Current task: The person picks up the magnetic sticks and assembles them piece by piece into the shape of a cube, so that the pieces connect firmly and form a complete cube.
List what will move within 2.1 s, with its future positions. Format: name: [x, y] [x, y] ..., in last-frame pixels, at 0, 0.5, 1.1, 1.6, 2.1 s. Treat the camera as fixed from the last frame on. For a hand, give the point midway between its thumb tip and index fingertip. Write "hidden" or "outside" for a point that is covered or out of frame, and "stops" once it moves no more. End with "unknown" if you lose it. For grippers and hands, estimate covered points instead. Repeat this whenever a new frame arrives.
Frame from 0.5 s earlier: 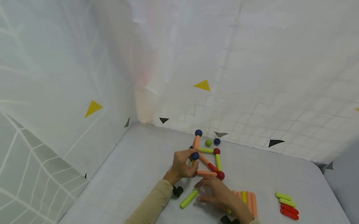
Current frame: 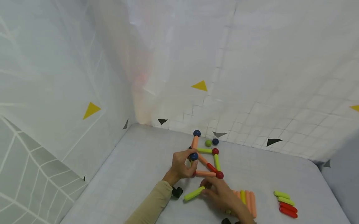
long lime magnetic stick: [194, 194] [216, 153] [210, 156] stops
right hand: [205, 187] [229, 155] [222, 156] [224, 155] [215, 140]

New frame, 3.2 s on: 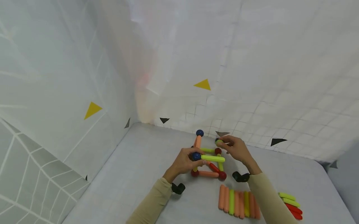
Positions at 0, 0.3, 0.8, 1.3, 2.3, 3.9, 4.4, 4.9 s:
green magnetic ball: [219, 143] [228, 157] [229, 159] [229, 161] [229, 161] [232, 159] stops
long orange magnetic stick: [222, 197] [222, 197] [222, 197] [222, 197] [225, 172] [227, 168] stops
right hand: [222, 143] [233, 156] [233, 157] [228, 176] [228, 169] [233, 168] [288, 196] [289, 196]

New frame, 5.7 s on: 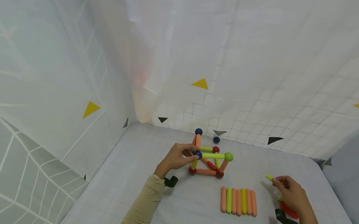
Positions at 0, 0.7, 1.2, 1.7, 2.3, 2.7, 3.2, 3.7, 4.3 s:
short lime magnetic stick: [271, 179] [205, 164] [204, 162] [205, 163] [204, 162] [204, 162] [204, 162] [202, 160] hidden
long orange magnetic stick: [224, 199] [224, 199] [224, 199] [221, 198] [214, 174] [213, 173] [212, 169] [211, 166] hidden
right hand: [277, 179] [210, 165] [213, 164] [224, 195] [214, 171] [213, 168] [210, 165] [212, 163] unknown

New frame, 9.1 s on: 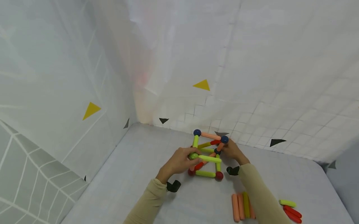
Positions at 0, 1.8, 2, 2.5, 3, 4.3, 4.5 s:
long orange magnetic stick: [236, 207] [236, 207] [235, 207] [226, 176] [222, 171] [222, 169] [222, 168]
right hand: [222, 145] [237, 190] [235, 200] [229, 171] [226, 165] [224, 170] [222, 173]

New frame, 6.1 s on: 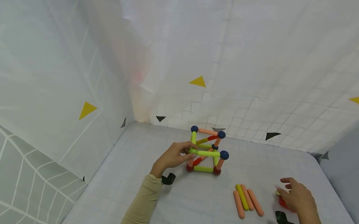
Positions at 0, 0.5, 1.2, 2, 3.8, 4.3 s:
short lime magnetic stick: [278, 194] [268, 185] [253, 173] [253, 167] [199, 160] [199, 161]
long orange magnetic stick: [255, 202] [255, 202] [255, 202] [255, 202] hidden [210, 173]

